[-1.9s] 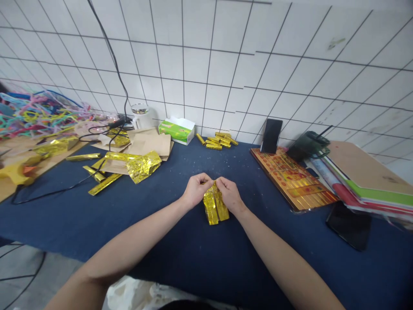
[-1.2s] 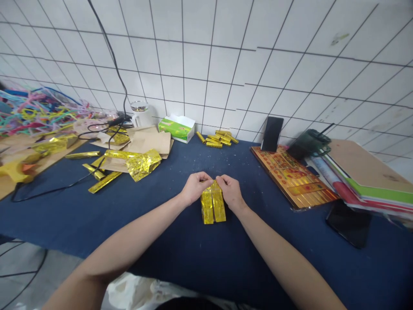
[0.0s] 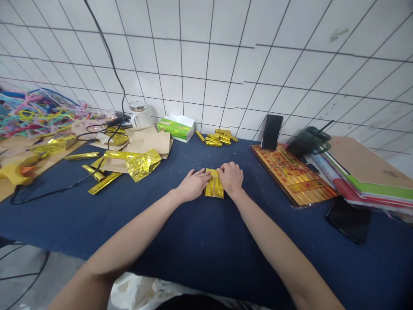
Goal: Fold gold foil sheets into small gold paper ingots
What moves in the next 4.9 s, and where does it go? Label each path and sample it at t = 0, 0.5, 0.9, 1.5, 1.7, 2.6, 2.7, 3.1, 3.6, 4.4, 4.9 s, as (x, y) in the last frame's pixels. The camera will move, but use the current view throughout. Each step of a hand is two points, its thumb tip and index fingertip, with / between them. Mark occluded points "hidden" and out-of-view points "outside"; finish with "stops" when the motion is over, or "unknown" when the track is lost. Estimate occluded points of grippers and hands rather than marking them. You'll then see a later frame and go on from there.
left hand: (206, 183)/(214, 178) (208, 185)/(214, 179) (210, 188)/(216, 178) (212, 189)/(216, 180) (213, 192)/(216, 181) (212, 193)/(213, 180) (212, 189)/(213, 176) (209, 186)/(211, 175) (209, 187)/(211, 174) (215, 193)/(216, 177) (212, 192)/(211, 173)
right hand: (219, 168)/(220, 170) (221, 185)/(217, 184) (220, 191)/(213, 188) (216, 200)/(213, 194) (217, 200)/(214, 196) (215, 195)/(217, 178) (216, 195)/(218, 177) (222, 180)/(217, 176) (220, 183)/(217, 174) (223, 178)/(222, 170) (219, 187)/(217, 175)

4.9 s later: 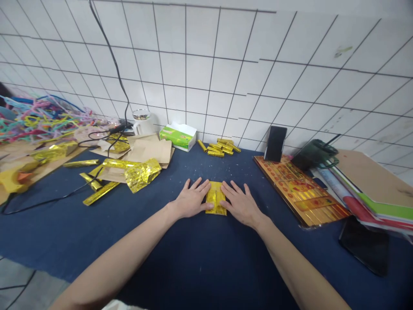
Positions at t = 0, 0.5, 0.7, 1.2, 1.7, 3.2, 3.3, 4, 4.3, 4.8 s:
left hand: (213, 206)/(212, 185) (210, 203)/(212, 186) (211, 206)/(212, 186) (209, 221)/(212, 185) (205, 202)/(213, 192) (202, 203)/(211, 199) (201, 204)/(210, 202) (204, 210)/(209, 203) (208, 212)/(209, 203) (210, 200)/(209, 201)
right hand: (220, 201)/(219, 187) (224, 198)/(219, 188) (223, 202)/(220, 188) (222, 219)/(221, 187) unknown

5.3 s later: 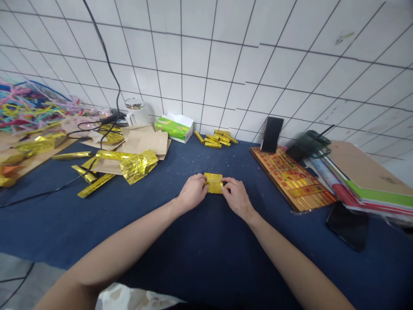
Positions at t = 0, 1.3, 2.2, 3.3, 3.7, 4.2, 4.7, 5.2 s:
left hand: (207, 185)/(206, 190) (205, 185)/(206, 186) (207, 188)/(212, 183) (214, 215)/(218, 189) (209, 192)/(210, 180) (205, 194)/(206, 192) stops
right hand: (223, 188)/(223, 195) (224, 187)/(222, 194) (223, 190)/(213, 182) (223, 190)/(213, 183) (222, 190)/(210, 187) (222, 189)/(213, 184) (222, 188)/(223, 190) (221, 187)/(222, 190)

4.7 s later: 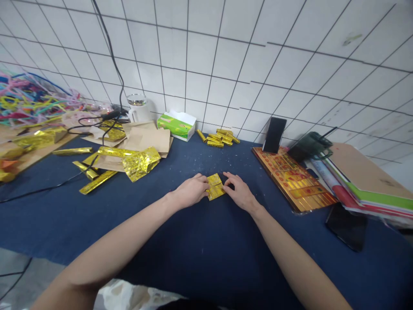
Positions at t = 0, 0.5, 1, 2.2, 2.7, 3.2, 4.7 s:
left hand: (208, 194)/(208, 193) (208, 194)/(208, 193) (210, 195)/(207, 194) (219, 227)/(217, 191) unknown
right hand: (224, 187)/(225, 189) (224, 186)/(224, 189) (225, 185)/(224, 188) (225, 189)/(213, 181) (224, 186)/(222, 184) (225, 185)/(226, 189) (213, 203)/(213, 178)

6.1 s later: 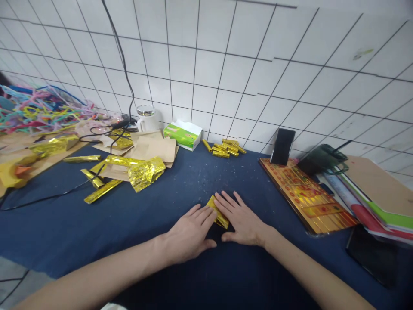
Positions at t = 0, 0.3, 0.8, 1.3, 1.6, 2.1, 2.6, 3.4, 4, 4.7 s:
left hand: (215, 241)/(220, 215) (208, 221)/(213, 220) (213, 216)/(212, 220) (217, 224)/(216, 222) (225, 241)/(224, 218) (230, 251)/(228, 218) (228, 256)/(229, 226) (227, 259)/(224, 221) (229, 258)/(225, 222) (228, 256)/(225, 225)
right hand: (222, 241)/(213, 202) (223, 238)/(218, 203) (231, 228)/(221, 214) (226, 235)/(218, 215) (225, 247)/(219, 217) unknown

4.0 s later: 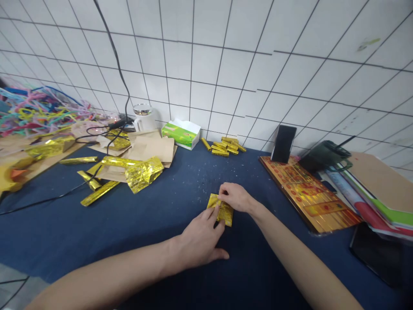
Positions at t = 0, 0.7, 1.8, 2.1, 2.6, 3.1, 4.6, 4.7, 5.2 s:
right hand: (220, 196)/(221, 199) (229, 198)/(229, 200) (228, 200)/(232, 207) (229, 198)/(232, 205) (231, 199)/(231, 203) (230, 199)/(231, 202) (226, 184)/(230, 175) (223, 184)/(227, 175) (213, 193)/(219, 175)

